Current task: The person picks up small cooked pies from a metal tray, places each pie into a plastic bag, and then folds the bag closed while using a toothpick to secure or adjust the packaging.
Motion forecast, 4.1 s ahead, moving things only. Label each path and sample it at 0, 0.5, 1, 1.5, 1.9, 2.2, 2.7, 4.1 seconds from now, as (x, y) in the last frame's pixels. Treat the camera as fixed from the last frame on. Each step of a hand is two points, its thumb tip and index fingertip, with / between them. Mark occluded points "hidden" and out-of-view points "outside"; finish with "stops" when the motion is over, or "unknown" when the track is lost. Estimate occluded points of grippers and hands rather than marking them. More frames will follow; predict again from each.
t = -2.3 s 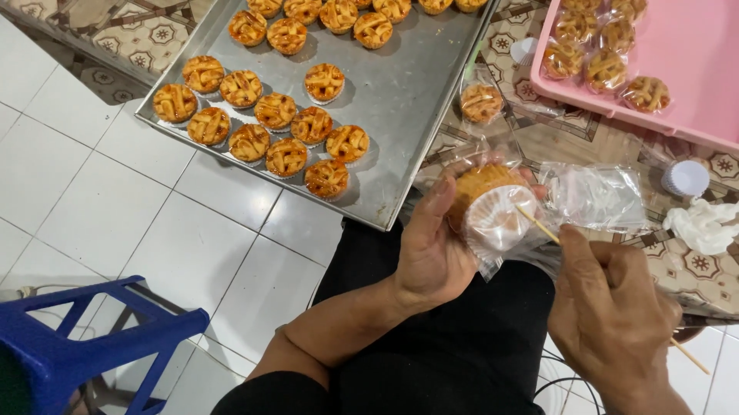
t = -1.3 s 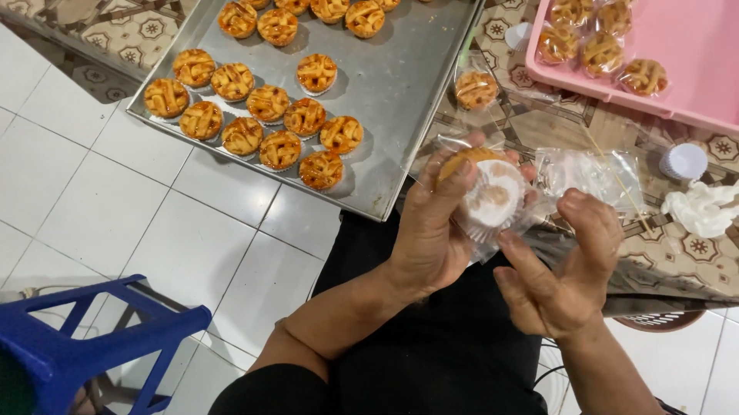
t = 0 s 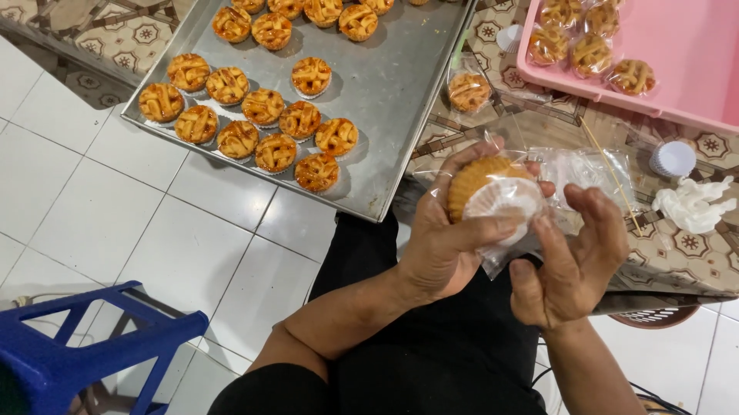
left hand: (503, 234)/(494, 145) (513, 214)/(515, 146) (500, 198)/(505, 146) (522, 250)/(500, 154) (509, 206)/(502, 149) (497, 202)/(505, 153) (466, 176)/(504, 147) (452, 170)/(497, 154)
right hand: (521, 261)/(535, 218) (526, 261)/(548, 214) (527, 271)/(536, 224) (527, 266)/(545, 211) (519, 283)/(521, 231) (510, 272)/(525, 221) (511, 255)/(514, 201) (506, 260)/(499, 213)

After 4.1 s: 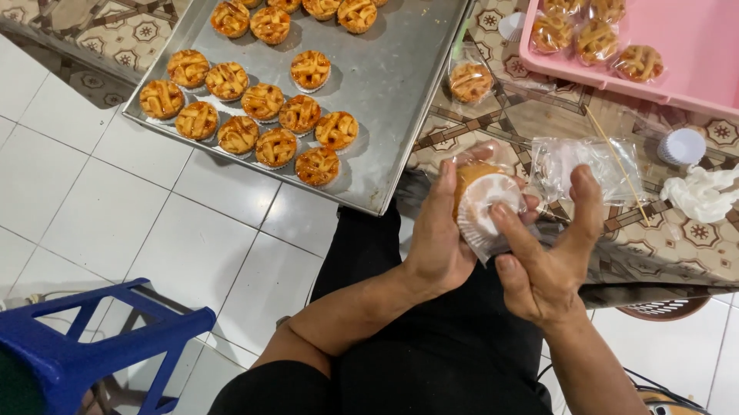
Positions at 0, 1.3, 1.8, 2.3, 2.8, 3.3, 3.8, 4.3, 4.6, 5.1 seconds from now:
small lattice pie with paper cup in clear bag: (487, 202) (472, 189) (460, 174) (463, 184) (465, 190) (449, 186) (450, 185) (455, 194) (457, 196) (461, 194)
thin wooden skewer: (617, 164) hidden (592, 264) (570, 262) (565, 253) (565, 251) (564, 263) (556, 258) (554, 264) (561, 244)
left hand: (446, 163)/(492, 147) (437, 146)/(486, 138) (412, 145)/(463, 117) (412, 158)/(467, 121) (423, 165)/(469, 125) (412, 163)/(449, 123) (416, 166)/(445, 126) (428, 180)/(451, 131) (436, 179)/(456, 126) (478, 215)/(460, 127)
right hand: (502, 254)/(495, 206) (604, 162)/(612, 151) (609, 272)/(609, 341) (578, 251)/(579, 254) (575, 246)/(565, 227) (573, 246)/(564, 232) (564, 240)/(560, 233) (565, 241)/(552, 224) (557, 241)/(553, 232) (573, 226)/(563, 211)

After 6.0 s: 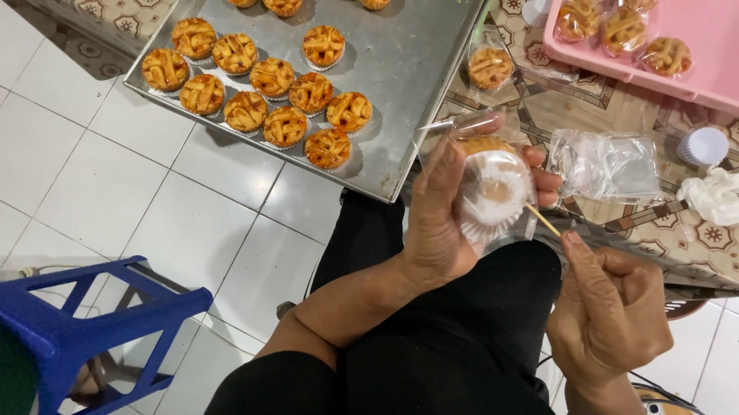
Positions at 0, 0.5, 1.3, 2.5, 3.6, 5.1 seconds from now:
small lattice pie with paper cup in clear bag: (493, 187) (489, 184) (477, 178) (508, 183) (504, 198) (506, 217)
thin wooden skewer: (583, 259) (587, 242) (632, 107) stops
left hand: (456, 155)/(497, 120) (478, 175)/(494, 120) (430, 140)/(476, 123) (483, 159)/(508, 105) (472, 145)/(516, 118) (474, 151)/(542, 157)
right hand: (576, 247)/(578, 237) (576, 229)/(577, 217) (524, 248)/(528, 211) (521, 260)/(554, 200) (512, 262)/(514, 204) (514, 283)/(515, 219)

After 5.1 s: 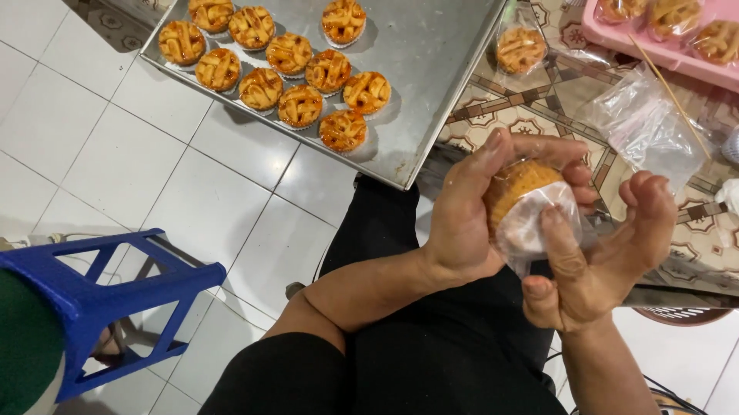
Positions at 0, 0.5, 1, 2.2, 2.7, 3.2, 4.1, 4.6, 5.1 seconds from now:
small lattice pie with paper cup in clear bag: (530, 210) (520, 200) (520, 201) (530, 199) (529, 202) (540, 205) (547, 219) (534, 209) (523, 193)
left hand: (499, 138)/(576, 146) (483, 125)/(564, 143) (477, 132)/(559, 142) (494, 132)/(571, 147) (492, 127)/(576, 149) (493, 135)/(585, 151) (533, 167)/(597, 170) (524, 180)/(563, 135) (490, 130)/(540, 128)
right hand: (534, 279)/(539, 212) (526, 292)/(518, 227) (535, 277)/(532, 212) (524, 260)/(527, 200) (515, 274)/(520, 219) (539, 290)/(544, 229) (538, 264)/(549, 211) (572, 274)/(590, 239) (514, 252)/(529, 209)

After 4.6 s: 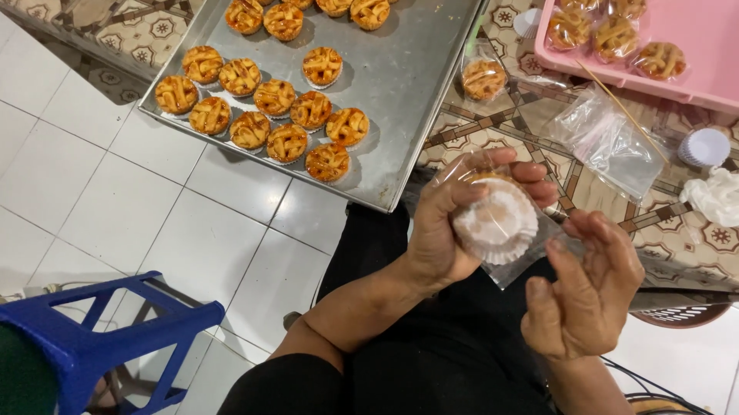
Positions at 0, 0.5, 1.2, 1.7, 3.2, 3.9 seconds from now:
small lattice pie with paper cup in clear bag: (494, 219) (485, 206) (463, 203) (462, 208) (485, 206) (479, 204)
left hand: (483, 194)/(512, 152) (449, 152)/(491, 147) (412, 144)/(467, 149) (398, 141)/(469, 150) (491, 208)/(504, 143) (444, 158)/(491, 154)
right hand: (538, 277)/(550, 243) (486, 261)/(492, 220) (481, 275)/(487, 229) (487, 282)/(495, 229) (509, 251)/(499, 196) (486, 258)/(484, 205)

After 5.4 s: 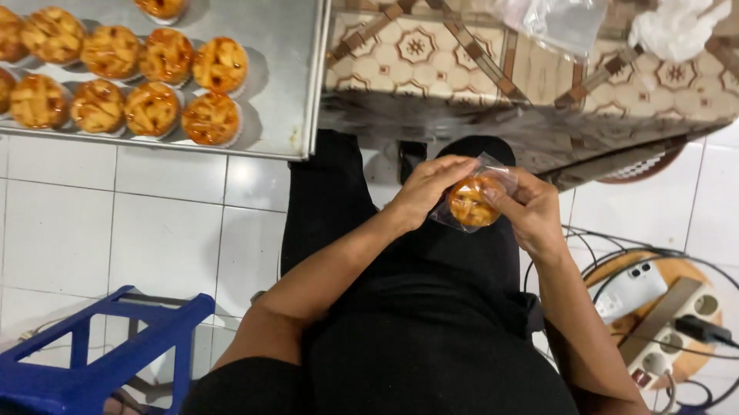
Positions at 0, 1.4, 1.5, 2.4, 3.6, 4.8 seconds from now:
small lattice pie with paper cup in clear bag: (475, 199) (477, 224) (475, 225) (475, 212) (456, 234) (460, 242)
left hand: (472, 164)/(478, 163) (477, 197)/(472, 200) (475, 196)/(471, 197) (480, 240)/(476, 188) (452, 250)/(468, 231) (465, 263)/(503, 196)
right hand: (483, 191)/(487, 173) (492, 199)/(493, 196) (491, 197)/(491, 196) (490, 196)/(491, 192) (423, 162)/(401, 88) (555, 86)/(536, 55)

